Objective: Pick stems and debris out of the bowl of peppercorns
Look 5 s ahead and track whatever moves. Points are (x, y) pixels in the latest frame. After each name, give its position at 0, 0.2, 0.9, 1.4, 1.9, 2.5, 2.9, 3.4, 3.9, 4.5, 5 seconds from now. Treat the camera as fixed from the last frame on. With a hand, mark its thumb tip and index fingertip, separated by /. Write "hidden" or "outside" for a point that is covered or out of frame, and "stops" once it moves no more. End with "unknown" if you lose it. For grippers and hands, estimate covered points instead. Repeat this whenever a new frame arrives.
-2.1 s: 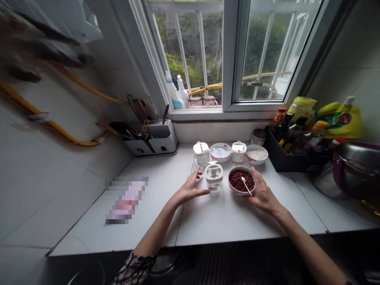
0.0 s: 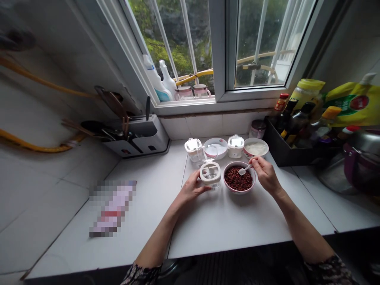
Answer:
left hand: (211, 185)/(207, 170) (212, 185)/(209, 170) (219, 208)/(209, 215) (231, 199)/(235, 193) (229, 195)/(235, 190) (235, 209)/(244, 206) (231, 197)/(240, 187) (239, 201)/(240, 195) (238, 203)/(243, 196) (236, 203)/(242, 195) (234, 200)/(239, 197)

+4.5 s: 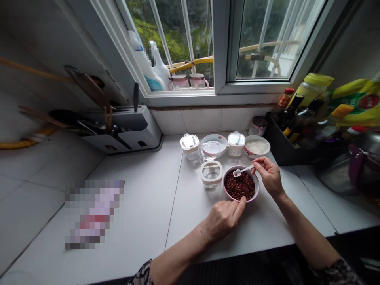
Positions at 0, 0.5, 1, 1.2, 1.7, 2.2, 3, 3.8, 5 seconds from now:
small white plastic spoon: (243, 170) (242, 172) (242, 172) (242, 172) (230, 164) (226, 164) (241, 168) stops
right hand: (252, 162)/(253, 164) (252, 162)/(253, 164) (252, 162)/(252, 164) (252, 162)/(253, 164) (241, 157)/(241, 158) (241, 163)/(238, 163) (249, 157)/(248, 160) (245, 160)/(246, 164) (248, 157)/(249, 160)

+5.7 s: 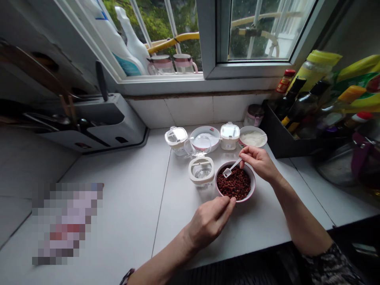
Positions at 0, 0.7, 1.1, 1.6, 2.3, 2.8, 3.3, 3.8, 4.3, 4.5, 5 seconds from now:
small white plastic spoon: (232, 168) (231, 170) (231, 172) (232, 165) (226, 158) (235, 172) (236, 167) (234, 168) (232, 164) (222, 156) (213, 165)
right hand: (238, 154)/(240, 158) (237, 156)/(239, 161) (237, 157)/(239, 161) (240, 151)/(242, 155) (242, 156)/(237, 156) (238, 160)/(234, 164) (243, 152)/(241, 154) (240, 153)/(240, 155) (239, 151)/(240, 154) (234, 151)/(233, 151) (231, 162)/(225, 161)

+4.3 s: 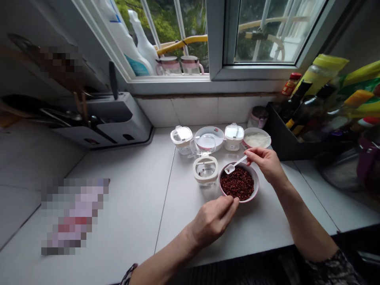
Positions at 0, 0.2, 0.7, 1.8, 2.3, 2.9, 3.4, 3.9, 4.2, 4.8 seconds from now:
small white plastic spoon: (236, 165) (226, 156) (218, 164) (234, 169) (235, 171) stops
right hand: (243, 151)/(245, 155) (238, 151)/(238, 152) (236, 162)/(229, 161) (244, 160)/(243, 161) (246, 160)/(243, 163) stops

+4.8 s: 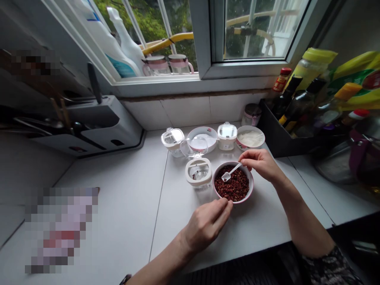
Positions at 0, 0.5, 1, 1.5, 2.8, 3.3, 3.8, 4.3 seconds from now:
small white plastic spoon: (231, 173) (225, 164) (205, 170) (230, 167) (232, 169) (232, 169) (231, 166) (205, 170)
right hand: (241, 162)/(239, 163) (237, 157)/(237, 156) (225, 169)/(216, 173) (240, 161)/(236, 167) (242, 159)/(240, 162) (241, 159)/(239, 161) (242, 157)/(242, 157) (219, 170)/(210, 173)

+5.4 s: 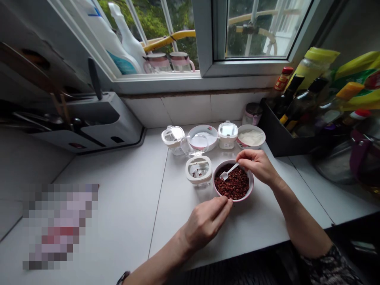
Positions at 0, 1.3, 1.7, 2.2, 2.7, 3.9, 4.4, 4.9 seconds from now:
small white plastic spoon: (229, 172) (231, 168) (227, 161) (208, 166) (227, 169) stops
right hand: (239, 161)/(236, 164) (241, 158)/(238, 161) (240, 154)/(239, 154) (231, 165)/(221, 166) (239, 159)/(234, 164) (241, 158)/(236, 161) stops

